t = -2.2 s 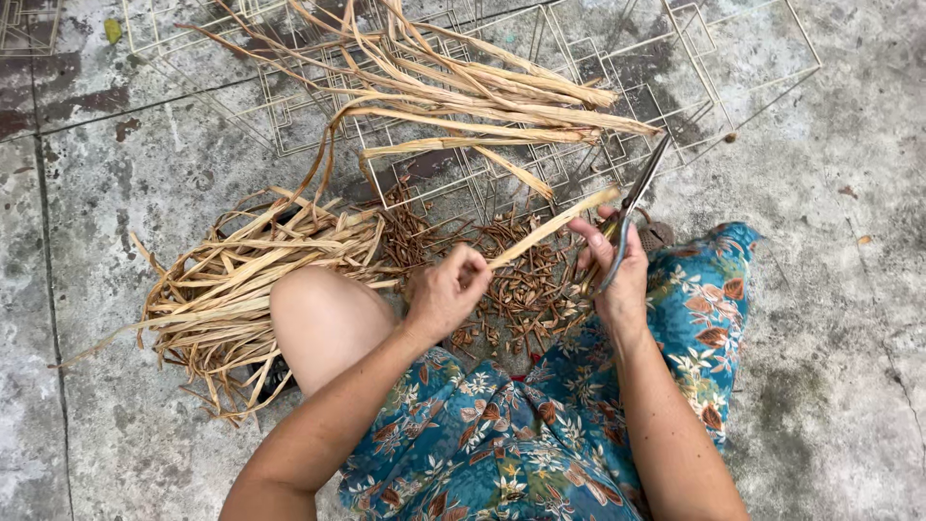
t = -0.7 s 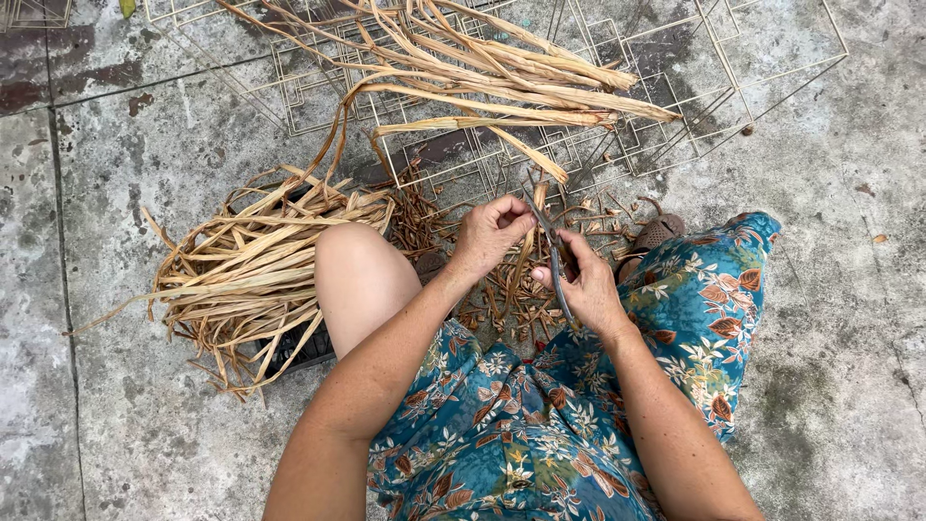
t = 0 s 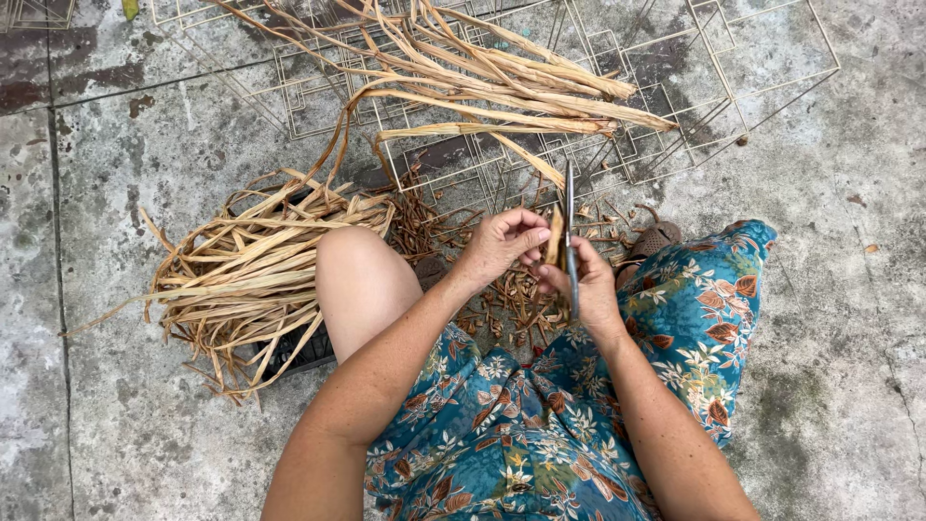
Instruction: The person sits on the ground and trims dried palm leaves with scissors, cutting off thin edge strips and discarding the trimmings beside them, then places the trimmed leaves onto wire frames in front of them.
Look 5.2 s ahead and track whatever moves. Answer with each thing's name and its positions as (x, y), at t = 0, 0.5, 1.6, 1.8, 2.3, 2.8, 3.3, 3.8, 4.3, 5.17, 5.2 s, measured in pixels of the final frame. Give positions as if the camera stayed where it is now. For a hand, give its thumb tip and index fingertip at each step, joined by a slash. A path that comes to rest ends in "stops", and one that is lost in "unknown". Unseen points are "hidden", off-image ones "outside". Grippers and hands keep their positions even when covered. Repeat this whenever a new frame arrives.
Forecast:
metal scissors: (569, 239) (577, 260) (556, 264) (576, 254) (577, 237) (579, 242) (587, 231) (604, 223) (680, 218) (609, 222) (607, 222)
dried palm leaf strip: (550, 260) (540, 310) (464, 352) (463, 348) (191, 248) hidden hidden hidden hidden hidden hidden
dried palm leaf strip: (441, 129) (441, 129) (441, 129) (441, 129) (441, 129) (441, 129) (441, 129) (481, 138) (524, 252) (529, 303) (529, 302)
left hand: (542, 233)/(546, 230) (531, 235)/(536, 246) (484, 272)/(489, 269) (464, 260)/(468, 263) (99, 217)/(120, 214) (205, 177)/(192, 166) (465, 138)/(461, 107) (473, 151)/(469, 149) (503, 267)/(501, 258) (564, 251)/(571, 244) (564, 251)/(570, 246)
right hand: (542, 266)/(550, 240) (578, 304)/(558, 285) (542, 280)/(539, 274) (560, 266)/(556, 265) (569, 256)/(560, 253) (566, 255)/(558, 250) (576, 247)/(567, 242) (590, 236)/(581, 231) (637, 232)/(652, 215) (569, 254)/(583, 227) (568, 255)/(582, 227)

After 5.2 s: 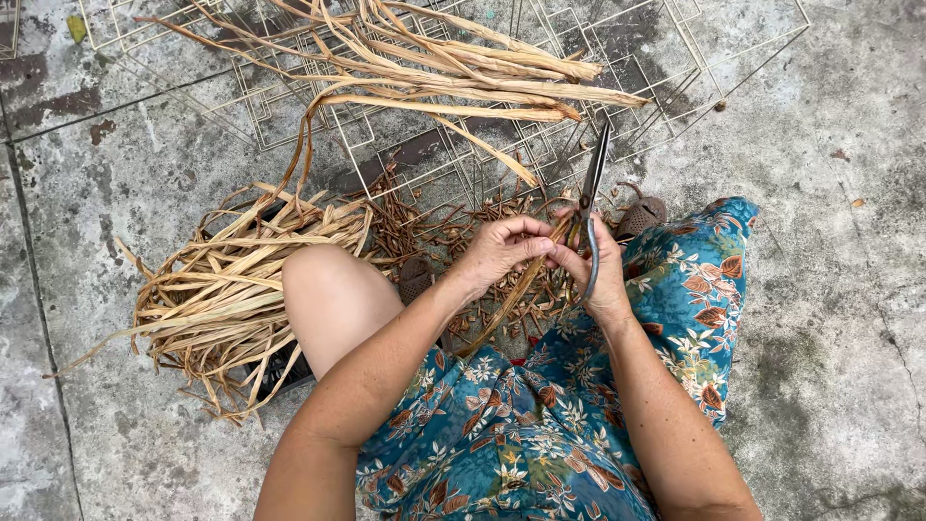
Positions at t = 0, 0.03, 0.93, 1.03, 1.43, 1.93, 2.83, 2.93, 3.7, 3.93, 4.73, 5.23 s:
metal scissors: (586, 207) (584, 207) (543, 243) (545, 244) (556, 232) (616, 204) (571, 229) (576, 233) (573, 236) (566, 236) (568, 230) (568, 225)
dried palm leaf strip: (514, 297) (514, 295) (502, 293) (502, 291) (518, 290) (543, 271) (447, 248) (453, 247) (462, 253) (371, 220) hidden hidden
left hand: (543, 241)/(550, 233) (544, 241)/(550, 235) (521, 213)/(525, 212) (522, 213)/(525, 213) (527, 225)/(532, 221) (500, 236)/(515, 247) (459, 241)/(475, 235) (466, 246)/(479, 239) (470, 258)/(478, 256) (378, 218)/(404, 208) (23, 238)/outside (449, 126)/(447, 112)
right hand: (549, 244)/(561, 214) (548, 245)/(559, 215) (518, 262)/(539, 239) (522, 263)/(535, 248) (526, 260)/(533, 239) (611, 235)/(587, 220) (553, 254)/(570, 212) (557, 256)/(568, 218) (554, 258)/(553, 237) (550, 258)/(550, 235) (553, 247)/(551, 228) (552, 241)/(552, 226)

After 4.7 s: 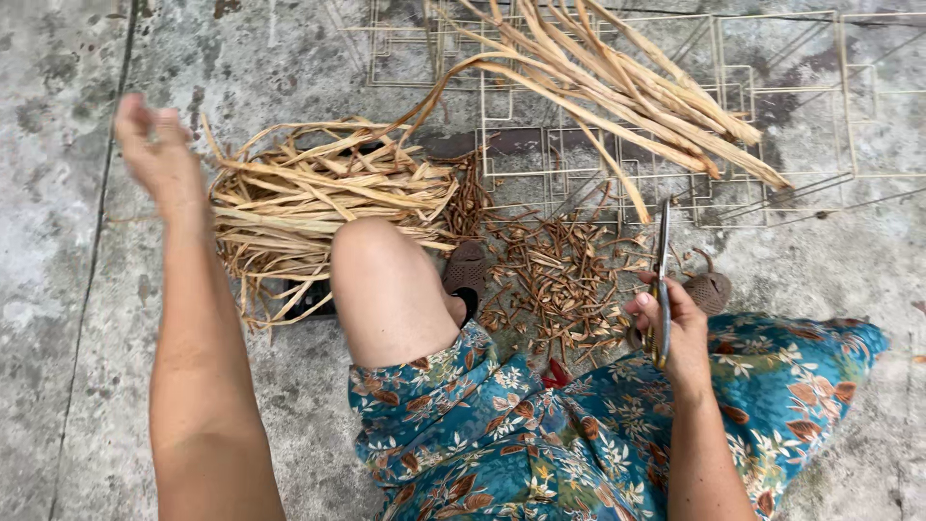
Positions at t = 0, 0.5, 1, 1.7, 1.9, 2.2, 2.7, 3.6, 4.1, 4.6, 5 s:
metal scissors: (661, 284) (661, 278) (669, 277) (755, 278) (713, 276) (705, 276) (644, 280) (634, 278) (633, 278) (632, 285) (632, 288)
dried palm leaf strip: (586, 117) (586, 117) (586, 118) (617, 320) (601, 333) (588, 332) (595, 321) (568, 302) (570, 306) stops
left hand: (166, 91)/(119, 67) (588, 139)/(591, 125) (593, 131)/(605, 112) (602, 316)/(589, 307) (627, 303)/(634, 275) (638, 283)/(645, 265) (632, 243)/(631, 251) (616, 235)/(621, 236) (622, 245)/(617, 258) (631, 247)/(619, 265) (628, 245)/(624, 264)
right hand: (640, 294)/(642, 275) (640, 288)/(642, 272) (650, 286)/(652, 270) (695, 285)/(722, 264) (657, 285)/(688, 264) (663, 287)/(689, 261) (613, 295)/(646, 265) (601, 299)/(641, 265) (599, 301)/(637, 267) (603, 298)/(622, 280) (605, 297)/(615, 287)

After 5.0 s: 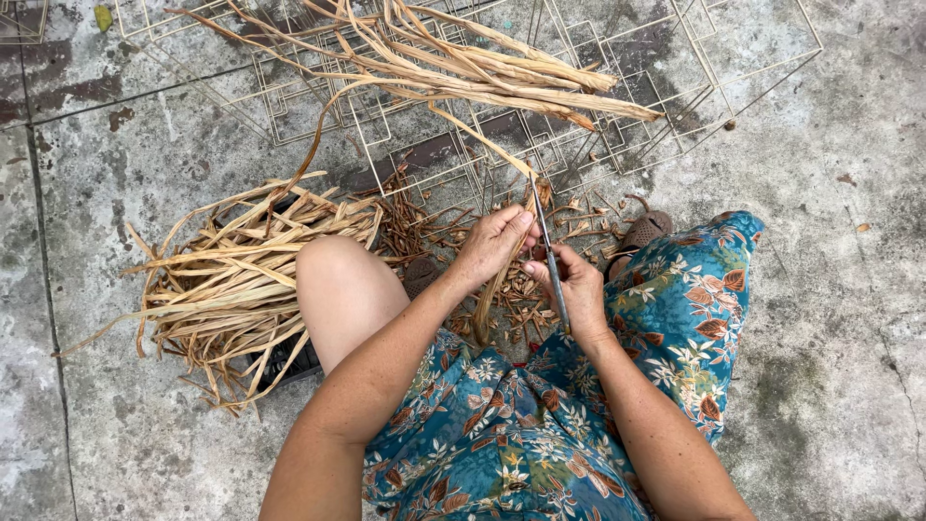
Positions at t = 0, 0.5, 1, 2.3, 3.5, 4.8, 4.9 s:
metal scissors: (548, 252) (589, 222) (641, 223) (555, 244) (611, 218) stops
dried palm leaf strip: (489, 294) (521, 294) (541, 297) (464, 274) (266, 267) hidden hidden
left hand: (527, 214)/(534, 232) (545, 244)/(546, 233) (508, 239)/(525, 244) (459, 285)/(474, 290) (237, 225)/(255, 206) (426, 101)/(420, 85) (417, 96)/(413, 82)
right hand: (526, 268)/(535, 256) (553, 246)/(559, 230) (639, 254)/(617, 229) (541, 268)/(541, 236) (602, 227)/(589, 221) (594, 235)/(581, 231) (597, 233)/(584, 230)

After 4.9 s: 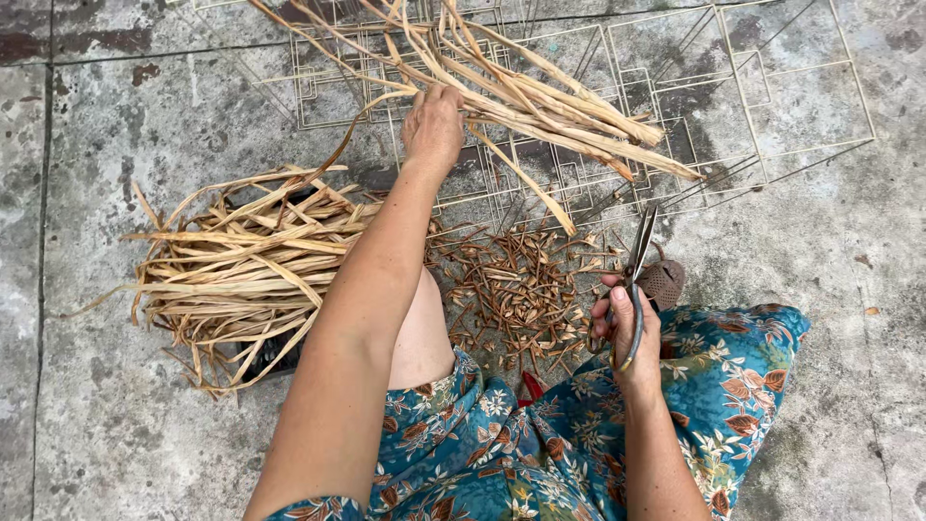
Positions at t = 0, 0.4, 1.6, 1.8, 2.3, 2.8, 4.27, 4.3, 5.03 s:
metal scissors: (631, 278) (633, 274) (672, 274) (649, 267) (625, 276) (565, 296) (571, 281) (576, 282) (548, 288)
dried palm leaf strip: hidden (445, 90) (491, 303) (489, 343) (520, 349) (510, 331) stops
left hand: (460, 116)/(459, 101) (450, 106)/(455, 100) (474, 302)/(469, 299) (528, 308)/(531, 281) (556, 322)/(569, 275) (534, 254)/(538, 253) (539, 272)/(547, 261) (538, 271)/(546, 259) (525, 255)/(526, 253)
right hand: (619, 288)/(606, 280) (618, 287)/(606, 278) (616, 297)/(640, 258) (589, 295)/(614, 262) (565, 298)/(605, 264) (535, 309)/(569, 268) (536, 303)/(553, 276) (541, 301)/(557, 275) (524, 315)/(559, 275)

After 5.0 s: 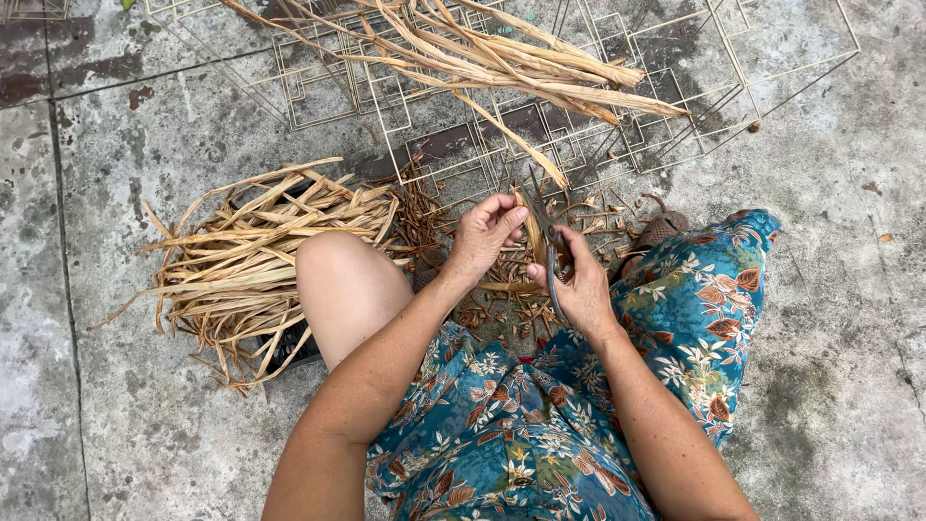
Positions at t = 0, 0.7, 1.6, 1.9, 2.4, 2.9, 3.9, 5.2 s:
metal scissors: (548, 240) (544, 244) (629, 210) (613, 226) (616, 239) (596, 249) (606, 229) (621, 216)
dried palm leaf strip: (521, 285) (521, 291) (547, 262) (537, 274) (453, 248) (454, 230) (273, 254) hidden
left hand: (523, 213)/(524, 211) (518, 215)/(521, 213) (544, 263)/(555, 301) (505, 226)/(520, 231) (303, 187)/(324, 174) (469, 225)/(480, 201) (208, 202)/(250, 188) (523, 106)/(523, 88)
right hand: (528, 269)/(558, 228) (520, 274)/(554, 227) (591, 236)/(593, 222) (600, 260)/(591, 269) (593, 260)/(595, 244) (577, 270)/(585, 237) (644, 250)/(578, 240) (627, 229)/(597, 220)

